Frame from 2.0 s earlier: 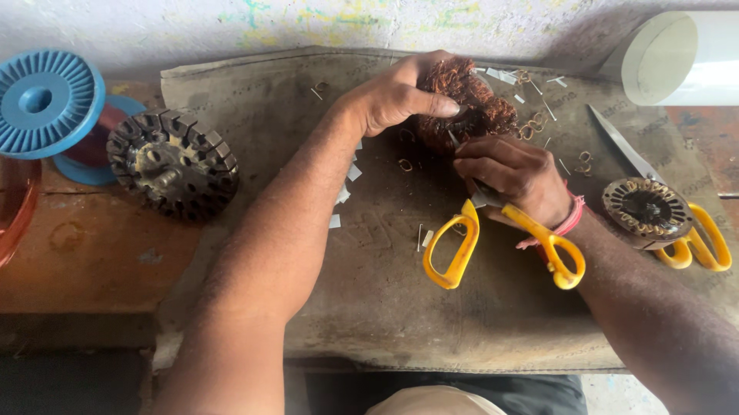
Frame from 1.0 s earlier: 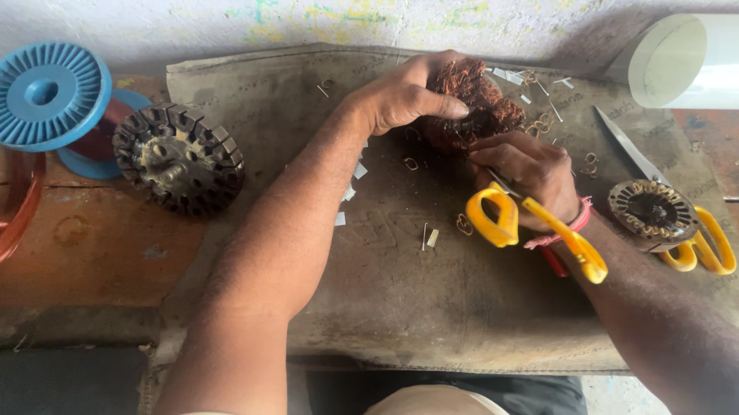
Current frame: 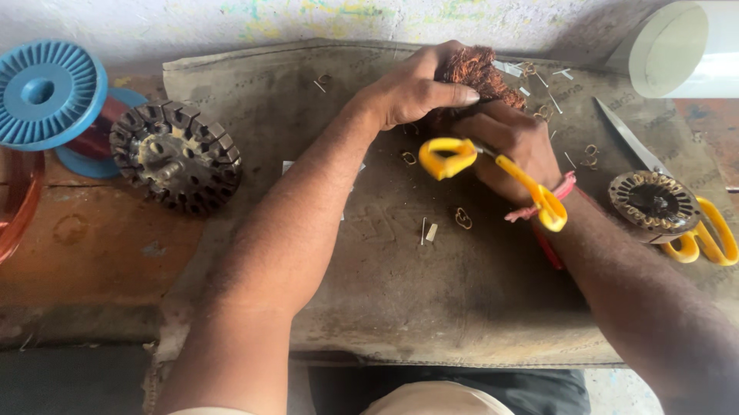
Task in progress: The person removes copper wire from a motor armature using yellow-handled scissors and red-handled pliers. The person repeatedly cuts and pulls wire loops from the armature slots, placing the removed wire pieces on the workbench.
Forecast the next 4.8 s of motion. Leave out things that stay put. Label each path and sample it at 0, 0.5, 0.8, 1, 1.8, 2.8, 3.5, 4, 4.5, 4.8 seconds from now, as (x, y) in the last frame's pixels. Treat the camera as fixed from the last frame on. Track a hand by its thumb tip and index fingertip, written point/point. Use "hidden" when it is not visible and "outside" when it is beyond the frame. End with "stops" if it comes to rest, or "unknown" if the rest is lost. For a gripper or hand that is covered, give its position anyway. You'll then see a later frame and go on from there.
copper-wound motor armature: (473, 90) (479, 97) (465, 93) (466, 90) (467, 94) (462, 83) (463, 78) (476, 75) (465, 94) (466, 93)
yellow-handled scissors: (485, 151) (602, 138) (519, 190) (475, 199) (474, 189) (454, 191) (448, 177) (490, 135) (521, 186) (478, 193)
left hand: (471, 100)/(474, 60) (465, 114)/(461, 62) (470, 92)/(463, 49) (468, 95)/(470, 52) (469, 102)/(465, 58) (470, 72)/(457, 54) (467, 64)/(449, 57) (483, 90)/(473, 48) (472, 103)/(469, 46) (473, 102)/(471, 39)
right hand: (469, 156)/(459, 129) (558, 107)/(555, 100) (486, 157)/(481, 153) (467, 187)/(460, 162) (464, 177)/(454, 151) (455, 176)/(441, 153) (446, 156)/(443, 134) (471, 137)/(459, 118) (483, 172)/(482, 154) (473, 185)/(457, 158)

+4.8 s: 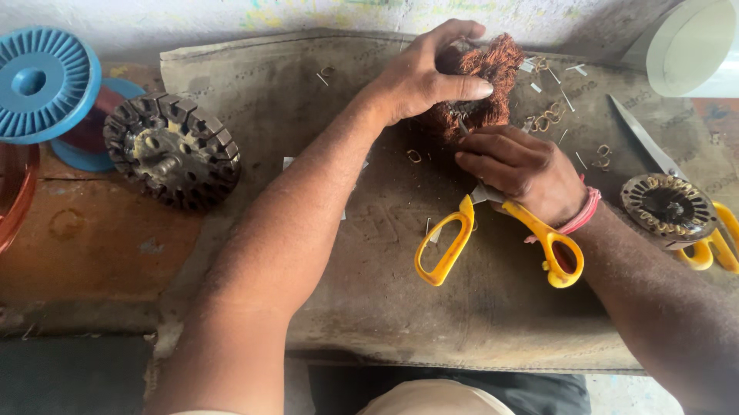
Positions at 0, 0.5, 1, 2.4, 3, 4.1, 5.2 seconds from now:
copper-wound motor armature: (475, 89) (473, 84) (471, 68) (470, 91) (473, 94) (473, 79) (467, 70)
yellow-handled scissors: (485, 195) (478, 193) (466, 183) (606, 111) (485, 209) (483, 194) (477, 185)
left hand: (482, 99)/(481, 31) (484, 86)/(480, 47) (475, 50)/(447, 37) (481, 99)/(467, 53) (475, 92)/(481, 56) (482, 51)/(486, 64) (464, 25)/(465, 53)
right hand: (480, 186)/(464, 157) (471, 185)/(461, 153) (465, 148)/(451, 132) (553, 104)/(549, 95) (485, 188)/(470, 168) (482, 172)/(463, 150) (476, 158)/(458, 138)

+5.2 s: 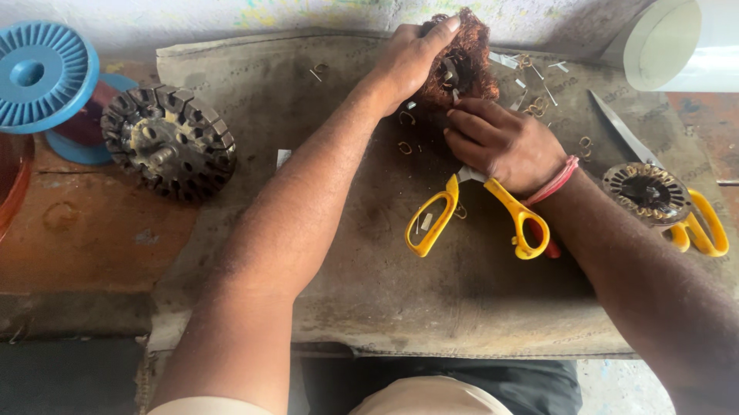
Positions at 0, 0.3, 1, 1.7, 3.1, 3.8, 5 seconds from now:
copper-wound motor armature: (457, 67) (458, 70) (473, 83) (466, 73) (475, 73) (473, 72) (460, 61)
yellow-handled scissors: (469, 174) (485, 156) (577, 118) (474, 181) (497, 155) (491, 158) (473, 165)
left hand: (454, 24)/(455, 51) (461, 32)/(441, 36) (460, 89)/(463, 33) (475, 72)/(461, 34) (476, 70)/(471, 31) (477, 68)/(472, 38) (461, 27)/(455, 36)
right hand: (468, 149)/(450, 129) (470, 150)/(454, 116) (534, 100)/(537, 96) (464, 171)/(456, 135) (469, 144)/(467, 121) (470, 151)/(461, 124) (473, 145)/(451, 116)

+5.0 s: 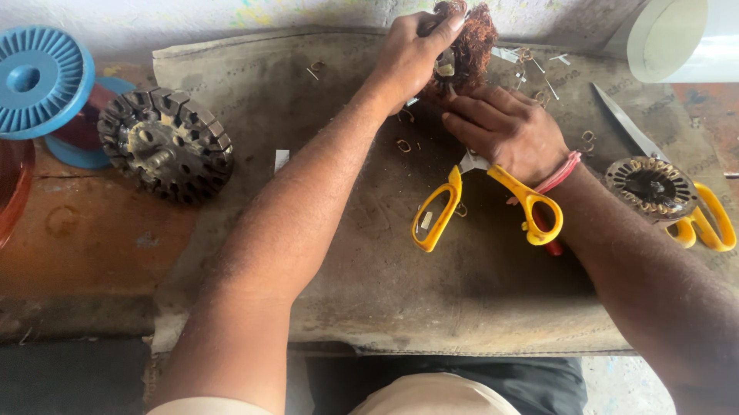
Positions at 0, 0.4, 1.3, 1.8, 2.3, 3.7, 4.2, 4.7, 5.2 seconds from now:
copper-wound motor armature: (458, 55) (459, 51) (459, 45) (467, 69) (464, 74) (459, 77) (477, 87) (472, 84) (468, 85)
yellow-handled scissors: (472, 163) (470, 161) (458, 141) (565, 94) (613, 73) (527, 73) (530, 86) stops
left hand: (459, 21)/(453, 30) (458, 19)/(451, 30) (454, 17)/(445, 40) (470, 40)/(461, 41) (465, 35)/(469, 42) (471, 67)/(451, 53) (459, 121)/(488, 43) (463, 116)/(474, 43) (460, 110)/(464, 67)
right hand: (472, 143)/(449, 113) (471, 138)/(447, 112) (453, 125)/(450, 98) (511, 94)/(505, 83) (592, 35)/(556, 58) (492, 106)/(507, 56) (478, 121)/(510, 66) (481, 122)/(501, 67) (481, 121)/(503, 73)

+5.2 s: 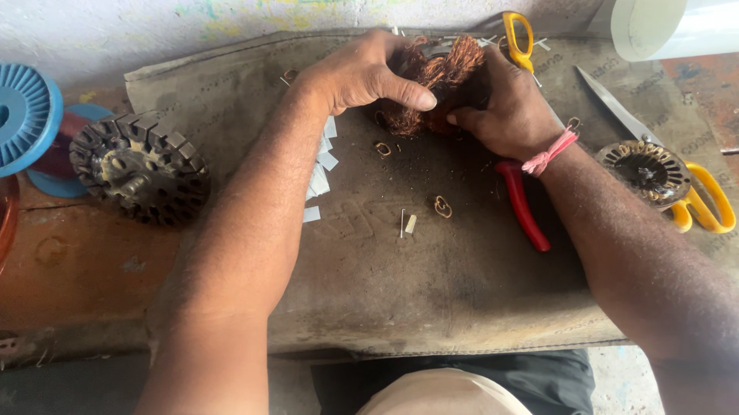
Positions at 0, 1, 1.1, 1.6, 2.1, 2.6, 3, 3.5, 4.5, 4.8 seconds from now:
yellow-handled scissors: (505, 66) (505, 66) (505, 66) (505, 66) (505, 66) (505, 66) (505, 66) (505, 66) (486, 86) (489, 86)
red-handled pliers: (524, 189) (522, 182) (521, 181) (502, 154) (513, 120) (497, 101) (490, 108) (521, 177) (492, 216) (492, 216)
left hand: (424, 111)/(431, 66) (435, 77)/(429, 68) (434, 67)/(426, 64) (436, 63)/(424, 56) (436, 64)/(424, 68) (434, 62)/(426, 53) (429, 56)/(417, 42) (436, 71)/(424, 60) (433, 71)/(421, 55) (431, 76)/(426, 61)
right hand: (453, 119)/(470, 68) (497, 185)/(533, 170) (501, 194)/(542, 177) (492, 183)/(513, 158) (516, 147)/(537, 101) (526, 133)/(526, 101) (485, 134)/(505, 129) (518, 189)/(529, 180) (472, 128)/(503, 107) (494, 116)/(516, 91)

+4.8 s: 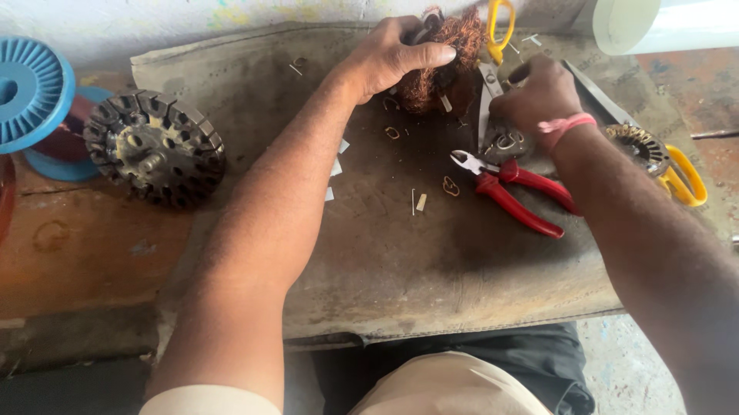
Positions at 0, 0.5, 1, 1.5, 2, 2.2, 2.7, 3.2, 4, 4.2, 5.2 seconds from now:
copper-wound motor armature: (438, 62) (448, 60) (450, 64) (456, 63) (457, 65) (454, 60) (457, 62) (459, 60) (447, 45) (448, 47) (449, 66)
yellow-handled scissors: (491, 76) (586, 43) (540, 58) (540, 82) (570, 57) (537, 70) (494, 124) (499, 115) (475, 124) (477, 123) (532, 62)
left hand: (447, 60)/(435, 50) (451, 32)/(434, 26) (455, 84)/(450, 12) (436, 88)/(448, 16) (441, 85)/(448, 18) (445, 72)/(447, 14) (439, 67)/(447, 13) (440, 66)/(445, 14) (431, 44)/(428, 12) (432, 49)/(428, 7) (446, 52)/(439, 5)
right hand: (496, 103)/(516, 81) (581, 86)/(560, 74) (518, 70)/(526, 43) (496, 105)/(493, 99) (521, 83)/(513, 72) (490, 92)/(485, 82) (477, 144)/(460, 116) (465, 139)/(456, 114) (450, 123)/(441, 96) (462, 121)/(443, 96) (518, 89)/(557, 67)

